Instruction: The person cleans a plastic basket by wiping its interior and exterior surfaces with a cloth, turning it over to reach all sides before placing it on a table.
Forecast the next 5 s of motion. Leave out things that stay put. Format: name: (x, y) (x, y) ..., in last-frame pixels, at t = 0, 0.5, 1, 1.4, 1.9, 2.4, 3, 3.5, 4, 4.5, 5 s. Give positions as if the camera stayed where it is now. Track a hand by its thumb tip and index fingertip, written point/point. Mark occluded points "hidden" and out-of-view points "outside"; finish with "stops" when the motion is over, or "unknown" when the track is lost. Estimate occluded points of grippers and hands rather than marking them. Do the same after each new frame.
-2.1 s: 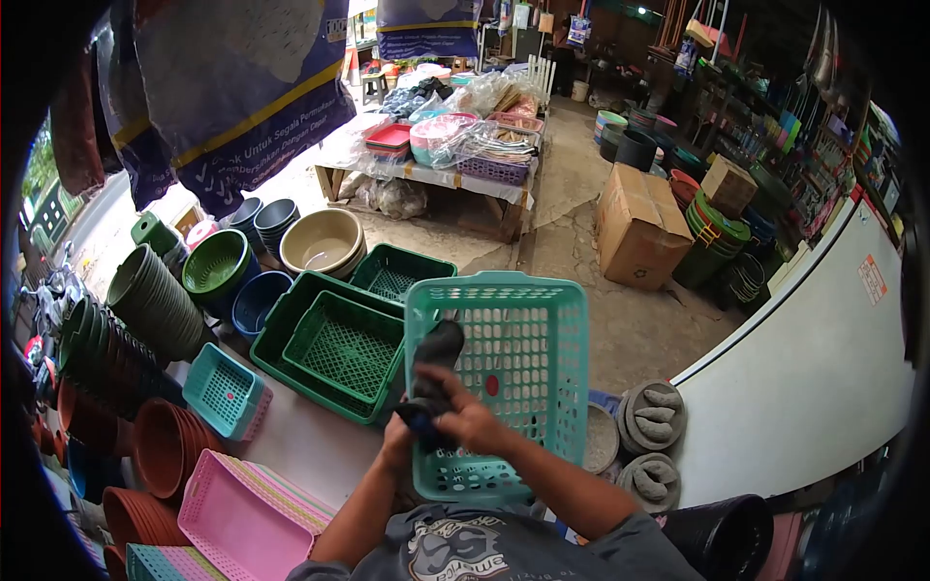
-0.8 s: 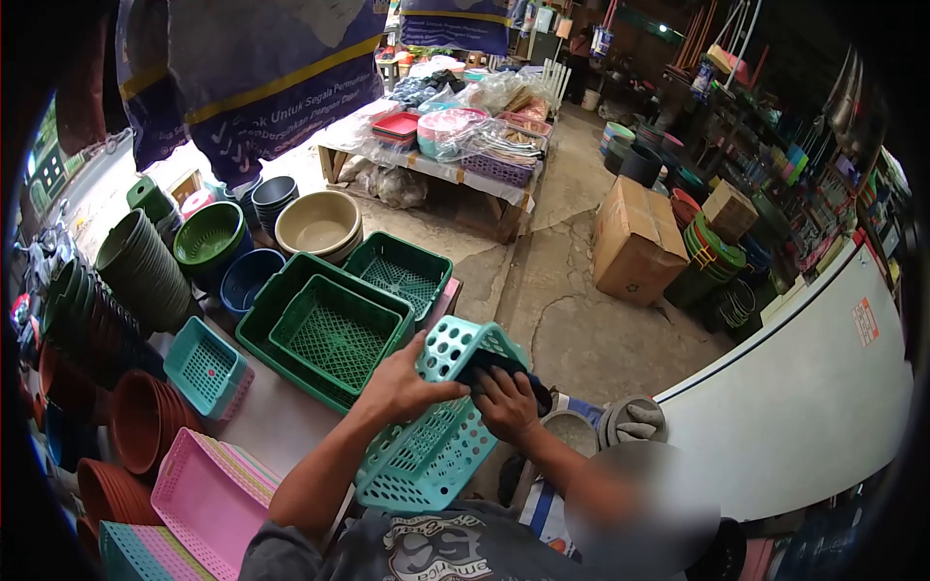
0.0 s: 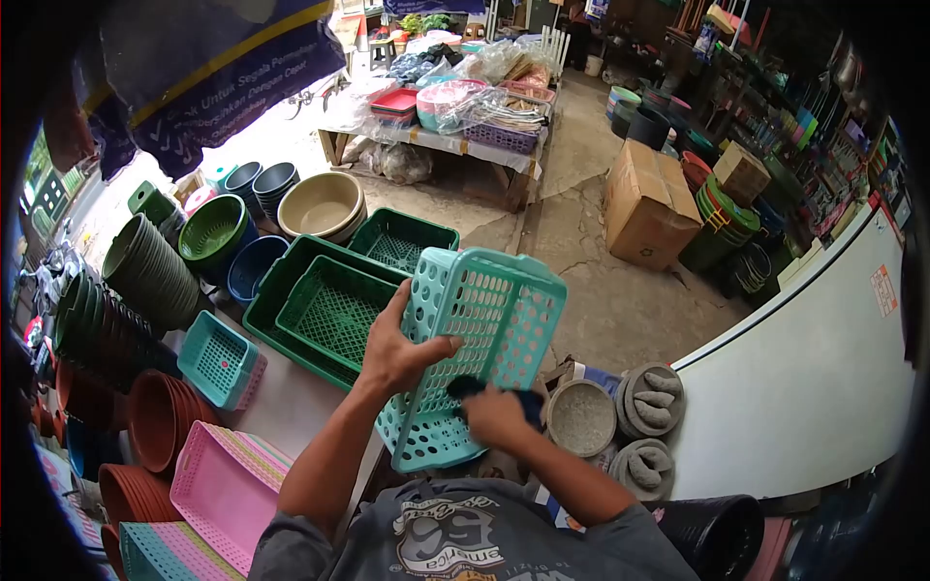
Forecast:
teal perforated plastic basket: (468, 356) (465, 355) (470, 366) (476, 375) (474, 349) (461, 330) (434, 342) (331, 355) (262, 368) (205, 328) (212, 358)
dark gray and blue cloth: (491, 398) (479, 418) (515, 305) (489, 316) (455, 374) (498, 347) (453, 360) (476, 412) (351, 456) (252, 394) (241, 389)
left hand: (448, 346)/(414, 287) (432, 339)/(418, 288) (419, 370)/(421, 322) (440, 382)/(421, 318) (429, 359)/(417, 308) (414, 356)/(397, 308) (393, 358)/(360, 322) (266, 382)/(251, 361) (178, 407)/(167, 391) (189, 378)/(161, 371) (218, 398)/(205, 391)
right hand: (478, 420)/(472, 407) (484, 431)/(474, 413) (473, 348)/(477, 303) (464, 338)/(470, 313) (440, 417)/(437, 376) (480, 370)/(496, 335) (448, 394)/(452, 358) (482, 389)/(478, 393) (321, 426)/(326, 426) (240, 367)/(241, 374) (227, 372)/(232, 381)

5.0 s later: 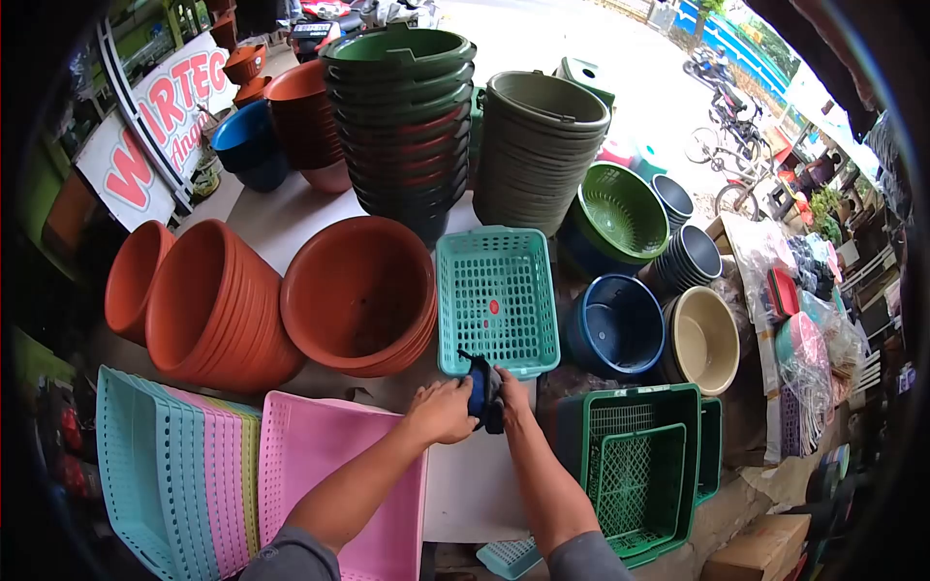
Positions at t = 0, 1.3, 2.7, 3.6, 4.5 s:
teal perforated plastic basket: (510, 556) (510, 556) (524, 550) outside hidden
dark gray and blue cloth: (484, 394) outside (479, 568) outside outside
left hand: (474, 422)/(465, 381) outside (543, 522)/(549, 515) outside outside
right hand: (494, 365)/(484, 371) (511, 567)/(507, 565) (497, 569)/(490, 570) outside outside

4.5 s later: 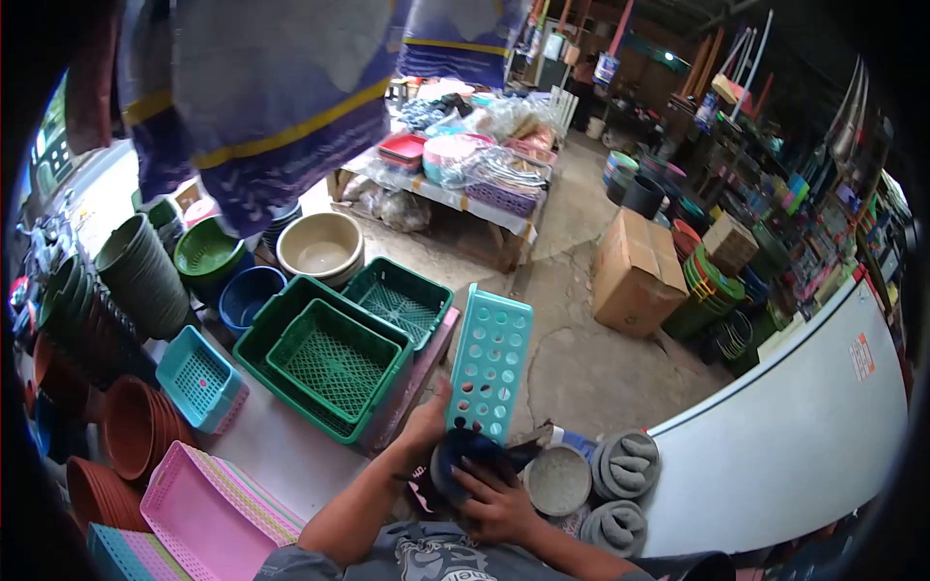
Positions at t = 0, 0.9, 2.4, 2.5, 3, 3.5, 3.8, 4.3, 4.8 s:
teal perforated plastic basket: (487, 375) (420, 379) (432, 454) (427, 462) (429, 443) (413, 468) (421, 454) (408, 454) (407, 447)
dark gray and blue cloth: (469, 465) (443, 437) (444, 422) (444, 410) (403, 501) (419, 439) (446, 416) (406, 489) (405, 492)
left hand: (438, 373)/(472, 389) (430, 446)/(435, 420) (384, 404)/(434, 403) (384, 415)/(436, 415) (363, 396)/(425, 400) (380, 387)/(423, 400) (376, 394)/(429, 411) (383, 427)/(422, 462) (366, 438)/(406, 447)
right hand: (467, 521)/(459, 502) (448, 484)/(445, 455) (455, 445)/(450, 404) (459, 432)/(459, 399) (427, 537)/(408, 512) (436, 476)/(434, 447) (463, 427)/(469, 406) (415, 532)/(411, 503) (418, 518)/(410, 494)

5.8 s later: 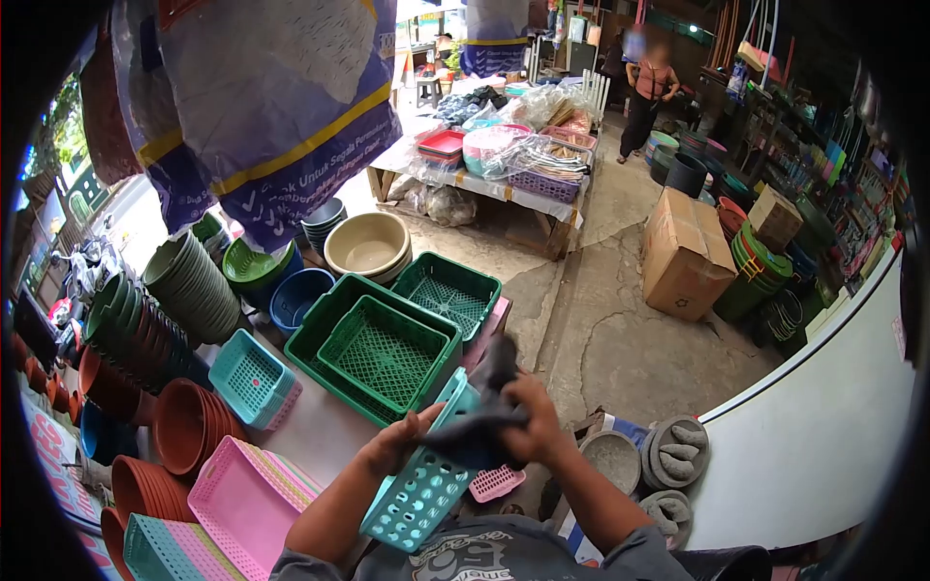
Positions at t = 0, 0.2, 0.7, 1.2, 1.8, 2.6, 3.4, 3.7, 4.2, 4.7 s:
teal perforated plastic basket: (429, 465) (441, 459) (455, 449) (460, 396) (399, 392) (405, 377) (469, 406) (465, 387) (467, 359) (469, 383)
dark gray and blue cloth: (482, 415) (455, 452) (492, 404) (460, 439) (498, 372) (525, 383) (496, 450) (461, 492) (449, 470) (459, 449)
left hand: (410, 415)/(462, 408) (407, 405)/(463, 413) (411, 414)/(420, 414) (364, 408)/(387, 385) (305, 394)/(336, 372) (288, 389)/(323, 378) (410, 422)/(411, 405) (424, 426)/(403, 385) (435, 433)/(393, 367) (438, 445)/(400, 380)
right hand: (491, 434)/(495, 406) (470, 474)/(472, 445) (491, 433)/(500, 414) (439, 480)/(440, 431) (484, 399)/(502, 376) (526, 402)/(532, 393) (493, 485)/(510, 462) (488, 508)/(485, 488) (449, 477)/(438, 456) (476, 454)/(467, 444)

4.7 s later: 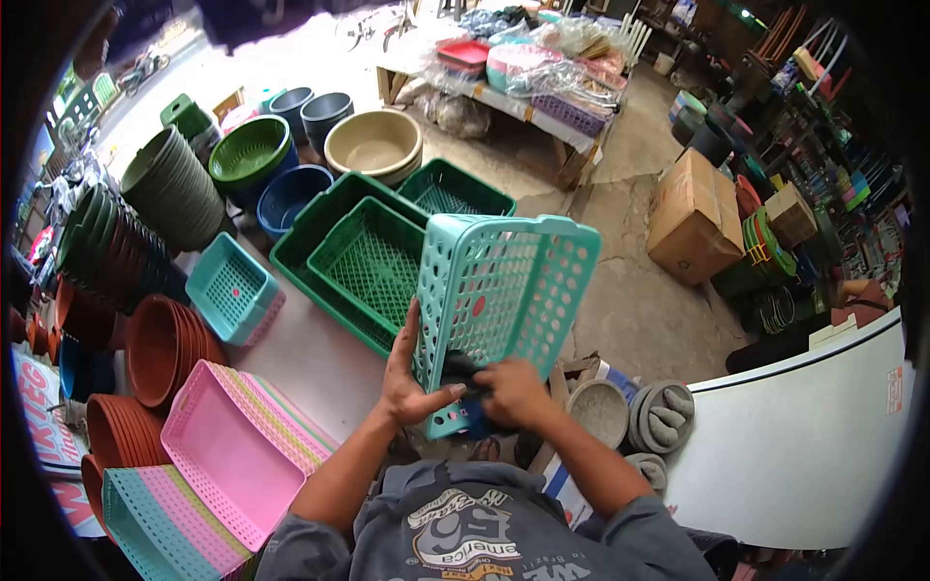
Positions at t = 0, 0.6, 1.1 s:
teal perforated plastic basket: (498, 317) (492, 338) (500, 366)
dark gray and blue cloth: (468, 389) (506, 357) (521, 354)
left hand: (455, 390)/(412, 304) (465, 403)/(426, 326) (479, 412)/(448, 333)
right hand: (487, 397)/(478, 384) (520, 361)/(520, 359) (532, 385)/(535, 386)

